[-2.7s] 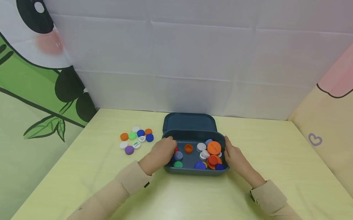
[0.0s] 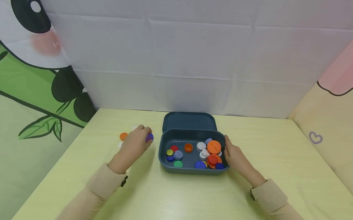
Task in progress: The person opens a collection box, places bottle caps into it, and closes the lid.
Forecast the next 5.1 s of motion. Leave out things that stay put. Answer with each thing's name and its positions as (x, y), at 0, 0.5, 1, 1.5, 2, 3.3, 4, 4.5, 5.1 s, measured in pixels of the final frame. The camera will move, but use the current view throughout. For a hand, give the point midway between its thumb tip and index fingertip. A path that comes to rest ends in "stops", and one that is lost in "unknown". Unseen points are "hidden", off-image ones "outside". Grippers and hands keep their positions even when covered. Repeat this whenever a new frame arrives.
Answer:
purple bottle cap: (149, 137) (181, 149) (188, 159) stops
white bottle cap with green logo: (136, 145) (136, 145) (136, 145) (136, 145) (136, 145) (138, 143) (168, 137) (183, 148) (184, 153)
left hand: (147, 138) (179, 148) (185, 157) (185, 157) (167, 139) (135, 142) (164, 137) (178, 147) (181, 148)

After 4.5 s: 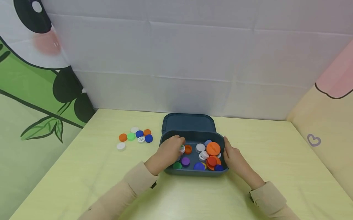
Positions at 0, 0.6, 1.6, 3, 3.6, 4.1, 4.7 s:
blue bottle cap: (149, 139) (149, 139) hidden (156, 135) (162, 123) (182, 133) (183, 140)
left hand: (178, 149) (180, 149) (151, 132) (151, 136) (159, 125) (177, 134) (176, 140)
right hand: (219, 143) (219, 143) (219, 143) (220, 135) stops

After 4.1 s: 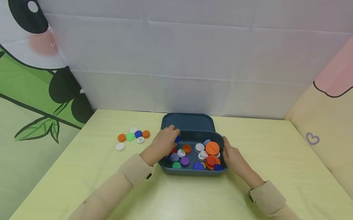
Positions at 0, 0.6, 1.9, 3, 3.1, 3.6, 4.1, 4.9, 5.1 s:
blue bottle cap: (177, 139) (178, 146) (175, 143) stops
white bottle cap with dark print: (140, 140) (140, 140) hidden (150, 131) (155, 129) (175, 147) stops
left hand: (173, 139) (172, 145) (136, 138) (147, 131) (152, 131) (171, 146) (171, 147) (146, 129) (143, 130)

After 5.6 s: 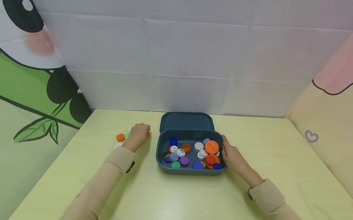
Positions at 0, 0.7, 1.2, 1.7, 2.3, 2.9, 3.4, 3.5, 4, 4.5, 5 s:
orange bottle cap: (149, 134) (159, 126) (179, 136) (182, 143) (182, 139) stops
plain white bottle cap: (117, 145) (117, 145) (117, 145) (117, 145) (117, 145) (122, 145) (125, 144) (125, 144) (141, 134) (178, 139) (193, 151)
left hand: (141, 134) (155, 126) (174, 138) (177, 144) (167, 133) (121, 136) (119, 143) (119, 142) (138, 134) (173, 139) (189, 149)

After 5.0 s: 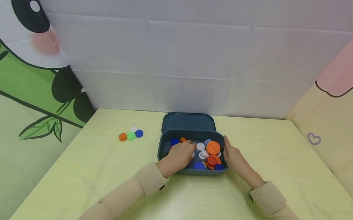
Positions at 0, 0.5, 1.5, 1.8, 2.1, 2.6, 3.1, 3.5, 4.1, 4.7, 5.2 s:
orange bottle cap: (122, 137) (122, 137) hidden hidden (125, 136) (124, 133) (148, 130) (171, 139) (171, 148) stops
left hand: (189, 152) (191, 154) (131, 131) (121, 133) (118, 135) (118, 132) (144, 130) (168, 140) (166, 145) (166, 138) (138, 128)

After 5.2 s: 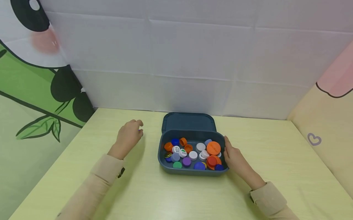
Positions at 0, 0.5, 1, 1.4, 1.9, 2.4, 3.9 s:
light green bottle cap: (132, 135) (134, 135) (133, 135) (140, 130) (168, 138) (180, 156) (180, 159)
left hand: (138, 128) (129, 133) (126, 134) (136, 130) (165, 138) (178, 156) (137, 129)

